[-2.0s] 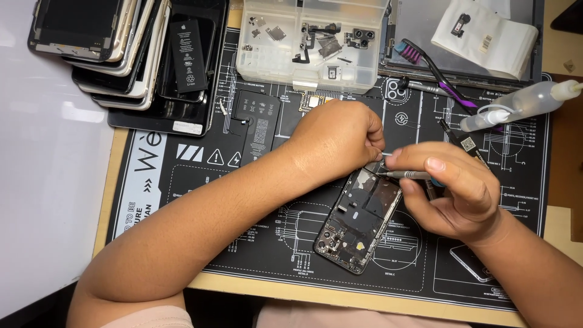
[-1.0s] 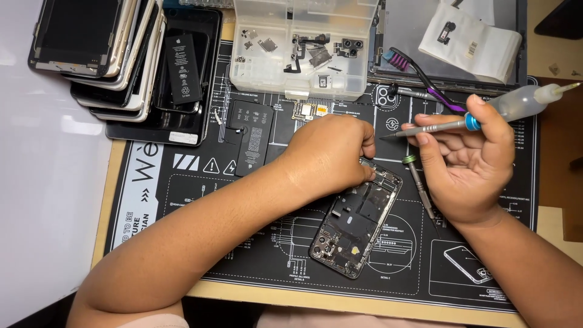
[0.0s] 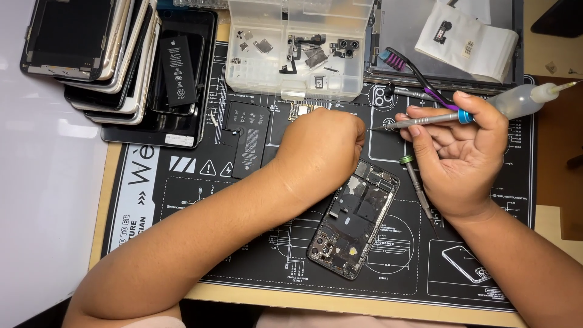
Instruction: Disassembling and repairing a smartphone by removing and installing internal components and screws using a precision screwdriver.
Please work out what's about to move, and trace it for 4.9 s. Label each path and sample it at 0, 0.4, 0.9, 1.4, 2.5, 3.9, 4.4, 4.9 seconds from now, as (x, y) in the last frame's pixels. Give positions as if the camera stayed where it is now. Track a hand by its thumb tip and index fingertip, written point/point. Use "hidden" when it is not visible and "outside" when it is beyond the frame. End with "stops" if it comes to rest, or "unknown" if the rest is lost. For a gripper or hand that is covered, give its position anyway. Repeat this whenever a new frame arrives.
silver precision screwdriver with blue cap: (425, 121) (430, 120) (429, 128) (427, 128) (438, 143) (433, 146) (434, 145) (435, 142)
left hand: (345, 145)/(352, 155) (344, 145)/(352, 153) (343, 147)/(356, 154) (344, 147)/(358, 155) (349, 147)/(354, 156) (366, 173)/(357, 163) (367, 171)/(373, 168) (367, 171)/(371, 168)
right hand: (415, 129)/(456, 103) (420, 128)/(463, 98) (424, 134)/(468, 93) (422, 134)/(464, 95) (432, 141)/(473, 105) (426, 144)/(459, 110) (435, 146)/(471, 109) (435, 143)/(474, 106)

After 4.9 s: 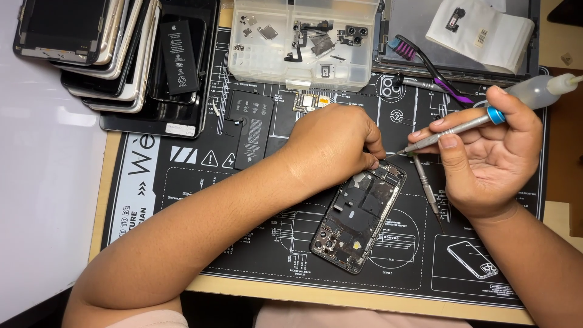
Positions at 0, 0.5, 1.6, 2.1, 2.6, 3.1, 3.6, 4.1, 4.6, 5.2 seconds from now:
silver precision screwdriver with blue cap: (448, 133) (455, 122) (447, 116) (443, 163) (437, 158) (429, 164) (427, 167) (430, 163) (419, 167) (435, 142)
left hand: (374, 163)/(378, 161) (374, 164)/(379, 160) (375, 165)/(376, 159) (378, 165)/(377, 160) (378, 165)/(376, 161) (378, 164)/(376, 162) (369, 152)/(373, 162) (372, 153)/(373, 161) (373, 166)/(374, 158) (365, 163)/(366, 155)
right hand: (447, 135)/(492, 96) (447, 115)/(497, 82) (440, 111)/(485, 76) (431, 158)/(485, 142) (424, 151)/(470, 134) (420, 167)/(453, 149) (413, 166)/(441, 157) (422, 164)/(446, 151) (410, 168)/(435, 158) (413, 138)/(426, 132)

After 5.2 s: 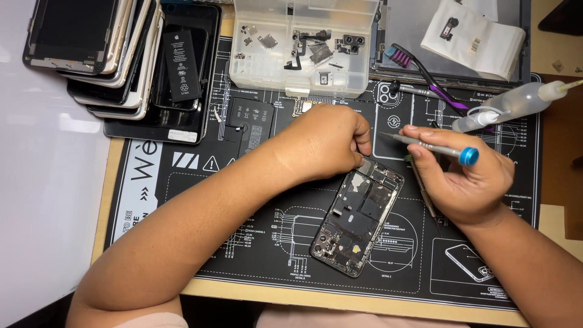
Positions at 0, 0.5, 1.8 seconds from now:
silver precision screwdriver with blue cap: (432, 147) (425, 139) (437, 130)
left hand: (364, 167)/(364, 160) (357, 159)/(363, 160) (336, 172)/(339, 151)
right hand: (410, 143)/(423, 137) (408, 136)/(418, 131) (421, 136)/(462, 102)

